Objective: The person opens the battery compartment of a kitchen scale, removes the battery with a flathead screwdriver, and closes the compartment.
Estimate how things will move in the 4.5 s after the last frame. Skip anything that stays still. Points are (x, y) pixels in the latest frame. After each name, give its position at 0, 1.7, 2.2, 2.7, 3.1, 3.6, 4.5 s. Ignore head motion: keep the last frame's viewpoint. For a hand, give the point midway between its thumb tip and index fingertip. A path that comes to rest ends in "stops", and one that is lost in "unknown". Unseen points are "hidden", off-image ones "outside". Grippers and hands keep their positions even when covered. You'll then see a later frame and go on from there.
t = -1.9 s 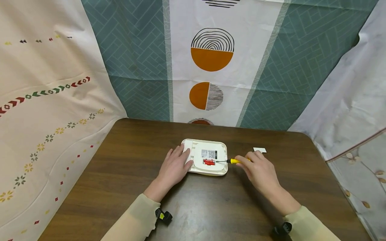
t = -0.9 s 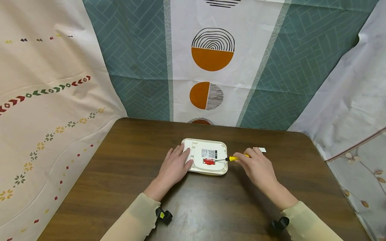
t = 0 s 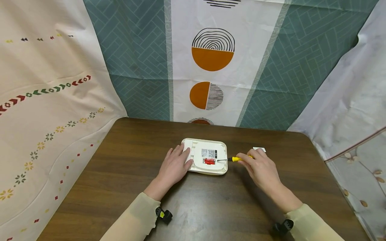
right hand: (237, 160) (232, 162) (233, 163) (234, 164) (234, 165) (235, 166) (232, 167)

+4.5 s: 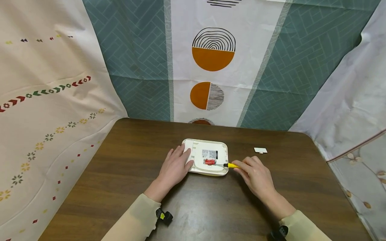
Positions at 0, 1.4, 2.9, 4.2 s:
yellow-handled flathead screwdriver: (231, 165) (238, 166) (250, 164) (270, 162)
right hand: (233, 167) (240, 169) (253, 168) (273, 168)

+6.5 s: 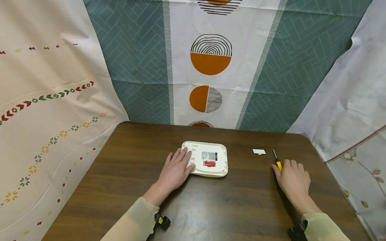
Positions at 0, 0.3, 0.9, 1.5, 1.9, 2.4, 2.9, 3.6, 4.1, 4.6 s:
right hand: (278, 167) (275, 160) (257, 156) (237, 157) (228, 158) (221, 160) (217, 163) (214, 163) stops

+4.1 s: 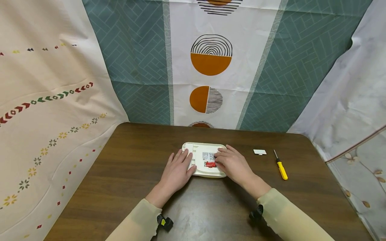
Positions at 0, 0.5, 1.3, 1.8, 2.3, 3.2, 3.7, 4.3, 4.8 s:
small red battery: (211, 163) (211, 163) (211, 163) (215, 161) (220, 159) (235, 159) (244, 159) (258, 161) (263, 162)
right hand: (215, 164) (214, 164) (216, 163) (219, 162) (224, 160) (239, 163) (249, 164) (262, 167) (268, 168)

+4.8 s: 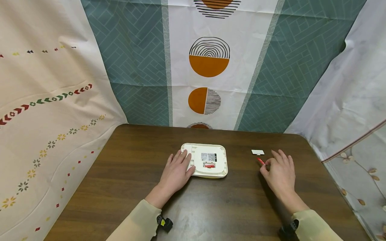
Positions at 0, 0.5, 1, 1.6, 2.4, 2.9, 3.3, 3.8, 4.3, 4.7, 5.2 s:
right hand: (265, 168) (268, 169) (267, 170) (267, 171) (266, 169) (263, 159) (257, 156) (243, 156) (229, 157) (222, 161) (215, 164)

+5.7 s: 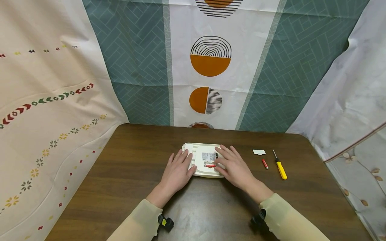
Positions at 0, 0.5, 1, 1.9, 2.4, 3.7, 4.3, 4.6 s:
small red battery: (210, 165) (210, 166) (210, 166) (215, 163) (222, 161) (238, 160) (253, 162) (258, 162)
right hand: (214, 168) (213, 168) (212, 168) (218, 166) (225, 164) (242, 164) (257, 166) (262, 168)

